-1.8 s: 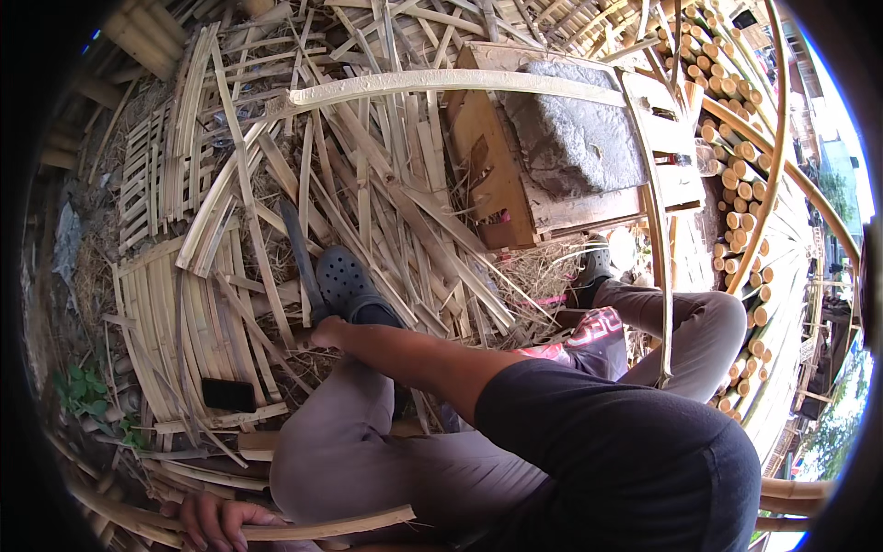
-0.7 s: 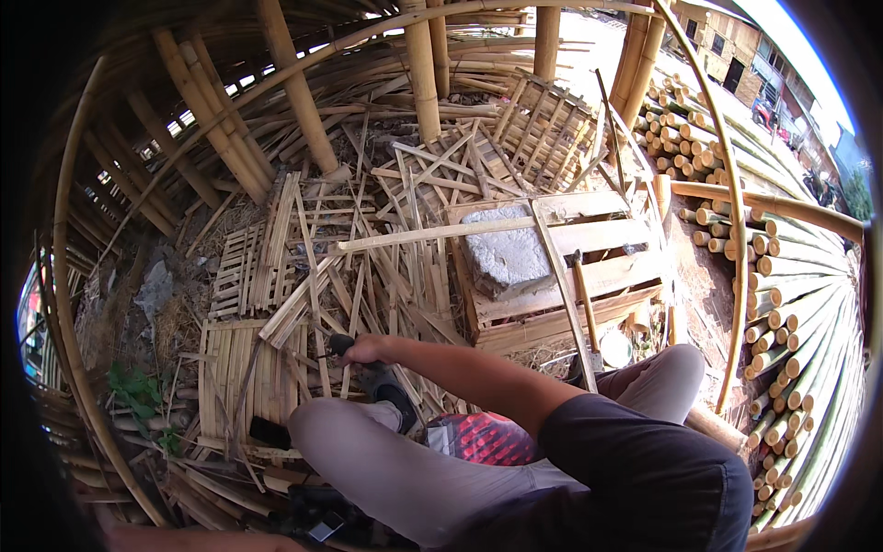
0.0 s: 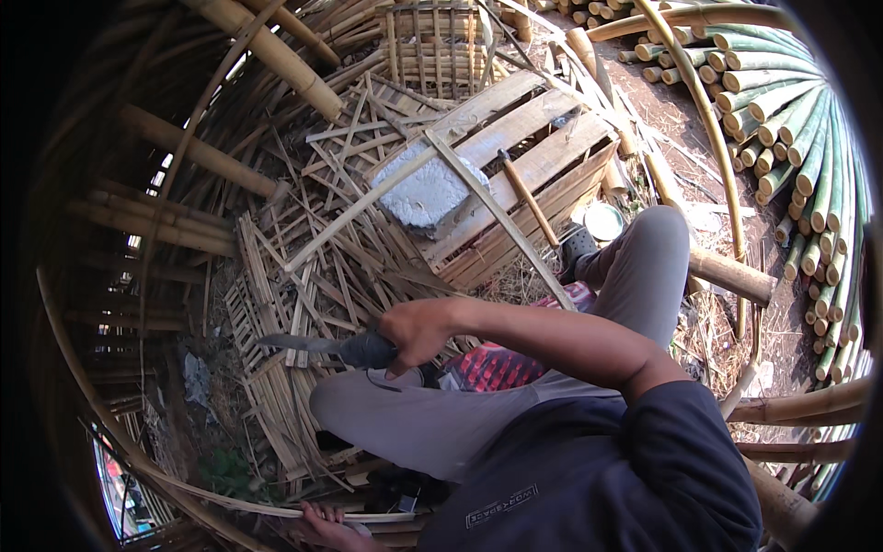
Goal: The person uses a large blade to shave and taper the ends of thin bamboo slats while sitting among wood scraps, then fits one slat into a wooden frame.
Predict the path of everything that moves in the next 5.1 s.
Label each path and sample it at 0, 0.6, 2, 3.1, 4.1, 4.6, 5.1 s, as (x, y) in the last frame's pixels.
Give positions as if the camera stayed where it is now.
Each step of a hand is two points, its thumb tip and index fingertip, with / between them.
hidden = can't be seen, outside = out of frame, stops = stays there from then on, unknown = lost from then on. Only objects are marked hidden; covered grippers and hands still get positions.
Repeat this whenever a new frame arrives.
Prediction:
machete with black wrapped handle: (331, 346) (395, 220) (397, 356) (352, 264) (358, 220) (385, 365) (374, 220)
thin bamboo slat: (235, 502) (287, 359) (391, 305) (379, 326) (386, 318) (388, 316) (416, 308)
left hand: (298, 503)/(305, 507) (306, 376)/(320, 363) (409, 379)/(433, 387) (399, 393)/(421, 397) (413, 405)/(426, 404) (408, 381)/(414, 375) (437, 383)/(439, 379)
right hand: (394, 377)/(401, 353) (418, 331)/(422, 305) (466, 311)/(448, 295) (433, 247)/(424, 229) (446, 212)/(441, 196) (461, 328)/(439, 308) (468, 216)/(467, 201)

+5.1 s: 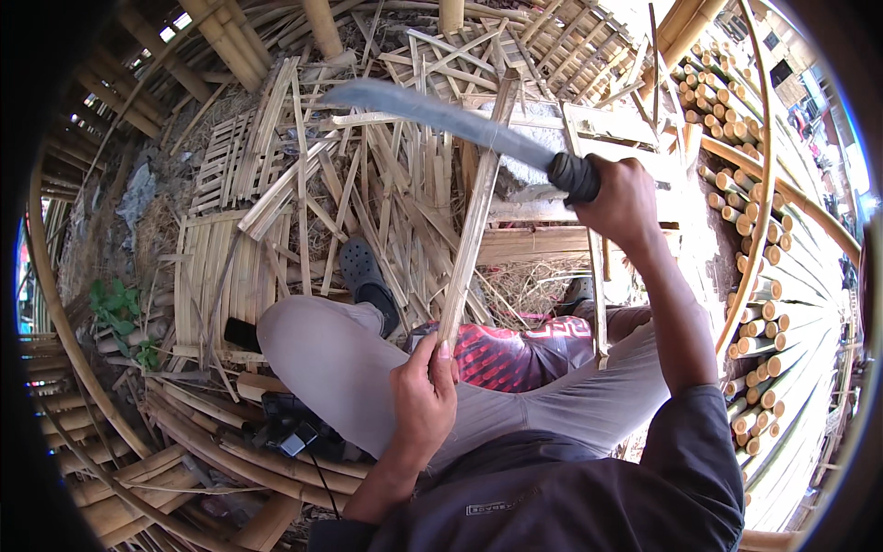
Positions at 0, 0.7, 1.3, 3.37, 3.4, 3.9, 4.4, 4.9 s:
machete with black wrapped handle: (476, 130) (454, 209) (474, 189) (622, 134) (619, 130) (547, 118) (438, 253) (451, 223)
thin bamboo slat: (468, 248) (461, 250) (490, 250) (487, 208) (487, 207) (466, 225) (481, 217) (483, 203)
left hand: (447, 347)/(447, 342) (443, 343)/(447, 344) (456, 350)/(462, 347) (468, 290)/(473, 274) (470, 286)/(476, 271) (460, 258)/(471, 257) (466, 282)/(476, 299) (468, 273)/(479, 292)
right hand: (577, 194)/(586, 181) (571, 237)/(572, 216) (582, 222)/(585, 202) (607, 261)/(588, 237) (611, 262)/(588, 237) (557, 245)/(568, 227) (530, 265)/(534, 234) (547, 235)/(551, 207)

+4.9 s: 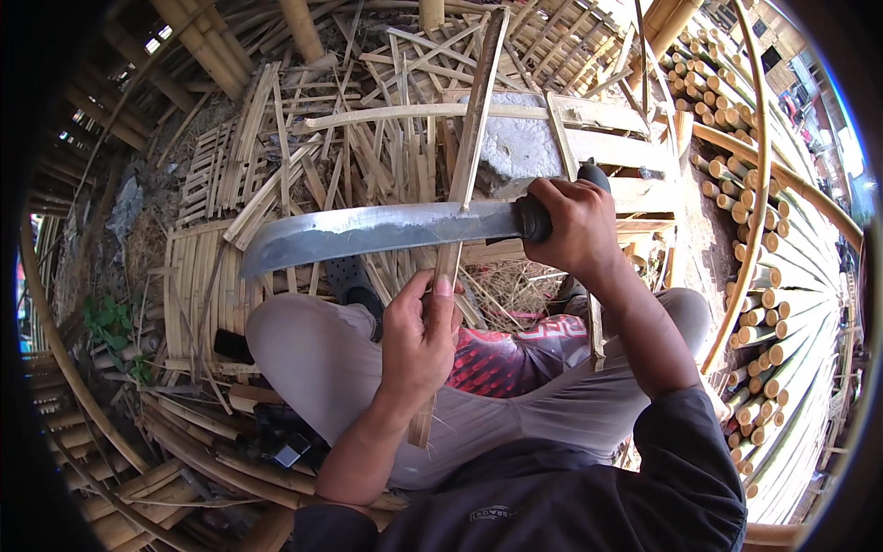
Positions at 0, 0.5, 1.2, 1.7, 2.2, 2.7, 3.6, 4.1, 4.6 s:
machete with black wrapped handle: (428, 224) (449, 198) (516, 74) (506, 91) (548, 60) (580, 33) (471, 84) (464, 153) (499, 134)
thin bamboo slat: (459, 200) (460, 230) (491, 231) (498, 239) (483, 203) (421, 173) (470, 208) (464, 214) (509, 218)
left hand: (446, 277)/(460, 296) (449, 291)/(458, 312) (467, 308)/(473, 329) (473, 312)/(479, 336) (453, 304)/(466, 326) (402, 300)/(436, 306) (447, 318)/(457, 290) (437, 309)/(432, 270) (462, 323)/(475, 307)
right hand: (533, 232)/(535, 201) (552, 208)/(554, 186) (601, 131)/(608, 121) (597, 133)/(601, 114) (624, 113)/(629, 103) (587, 111)/(601, 99) (575, 137)/(580, 116) (574, 179)/(576, 152) (612, 173)/(620, 149)

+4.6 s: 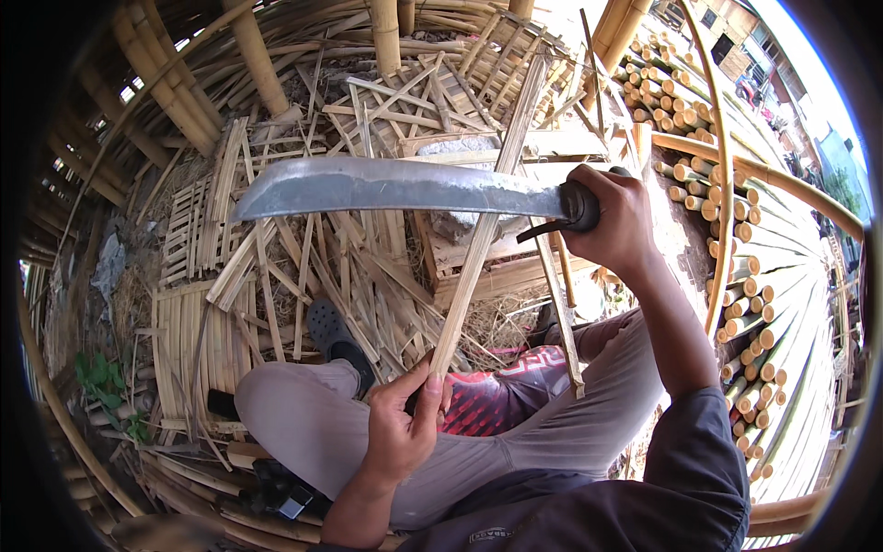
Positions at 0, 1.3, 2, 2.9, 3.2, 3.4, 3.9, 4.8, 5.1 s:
machete with black wrapped handle: (455, 188) (588, 61) (515, 124) (426, 293) (403, 313) (395, 312) (497, 67) (411, 303) (412, 286)
thin bamboo slat: (472, 269) (463, 277) (471, 286) (437, 267) (441, 289) (446, 286) (413, 266) (434, 272) (431, 271)
left hand: (438, 374)/(449, 356) (448, 373)/(468, 358) (444, 375)/(437, 339) (423, 360)/(449, 357) (424, 369)/(438, 394) (421, 374)/(426, 405) (409, 400)/(402, 424) (413, 354)/(437, 387) (409, 352)/(437, 381)
right hand: (568, 209)/(573, 184) (635, 134)/(641, 128) (601, 174)/(610, 176) (538, 302)/(534, 271) (517, 319)/(510, 284) (513, 318)/(506, 284) (540, 156)/(547, 148) (521, 290)/(513, 253) (522, 263)/(519, 235)

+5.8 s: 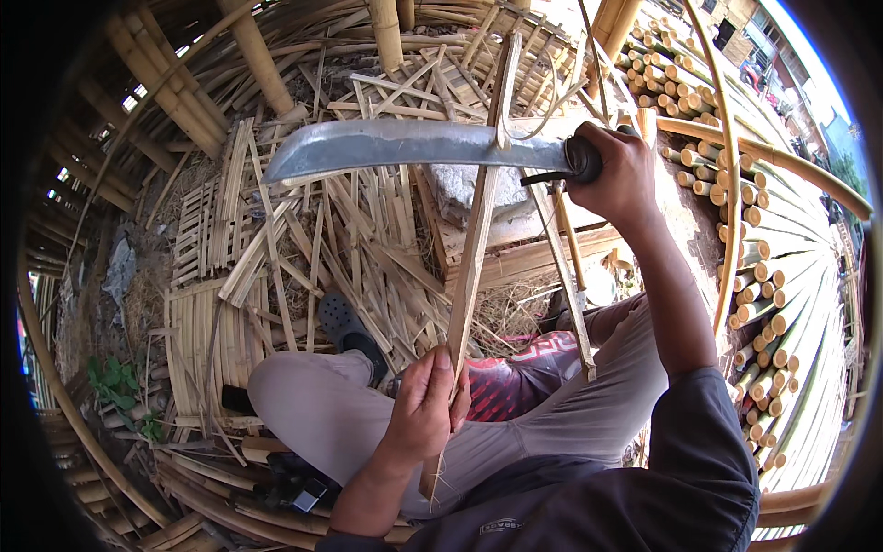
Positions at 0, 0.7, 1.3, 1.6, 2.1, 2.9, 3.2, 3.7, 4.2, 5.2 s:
machete with black wrapped handle: (462, 144) (572, 36) (590, 103) (496, 204) (484, 257) (446, 300) (483, 283) (715, 86) (465, 200) (434, 317)
thin bamboo slat: (473, 255) (518, 284) (411, 277) (360, 291) (342, 272) (411, 354) (431, 347) (391, 237) (444, 231) (453, 245)
left hand: (442, 353)/(463, 385) (462, 362)/(477, 395) (411, 335)/(438, 354) (388, 328)/(418, 331) (404, 326)/(430, 319) (305, 328)/(315, 298) (325, 336)/(308, 326) (321, 388)/(301, 418) (440, 332)/(437, 349) (446, 351)/(454, 375)
right hand: (576, 166)/(577, 146) (627, 88)/(636, 92) (597, 193)/(608, 184) (524, 339)/(534, 332) (526, 404)/(513, 380) (532, 401)/(515, 376) (578, 384)/(558, 360) (705, 212)/(711, 203) (569, 265)/(575, 232) (528, 287)/(517, 261)

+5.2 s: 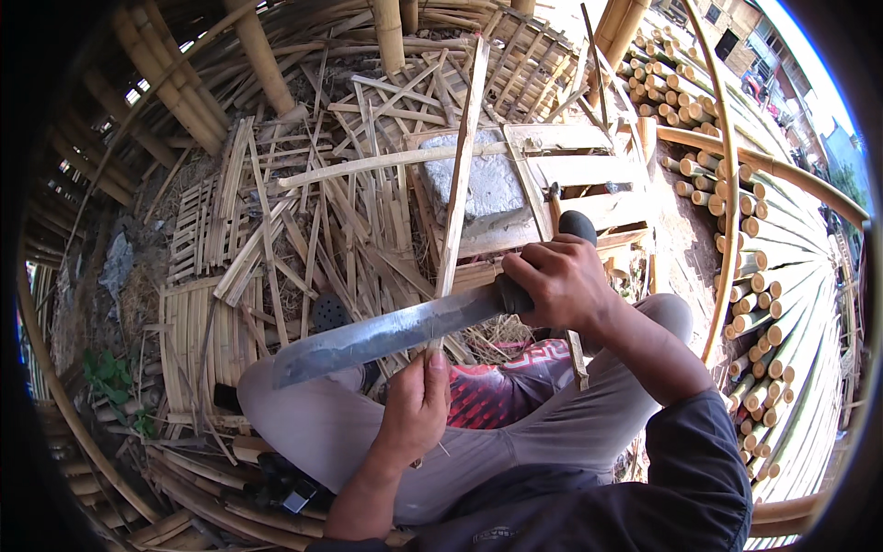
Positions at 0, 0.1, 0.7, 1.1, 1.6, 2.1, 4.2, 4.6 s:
machete with black wrapped handle: (428, 320) (440, 251) (476, 149) (484, 133) (477, 209) (489, 198) (477, 180) (501, 146)
thin bamboo slat: (450, 248) (468, 262) (489, 260) (473, 259) (511, 276) (506, 279) (489, 266) (500, 259)
left hand: (439, 356)/(447, 380) (450, 369)/(453, 392) (462, 364)/(461, 389) (450, 365)/(451, 399) (476, 381)/(471, 403) (470, 379)/(464, 401) (459, 373)/(454, 376) (463, 365)/(457, 368)
right hand: (524, 293)/(514, 266) (543, 248)/(538, 222) (571, 193)/(575, 175) (577, 184)/(575, 155) (574, 226)/(574, 198) (587, 218)/(584, 192) (582, 207)/(582, 183) (601, 176)/(601, 160)

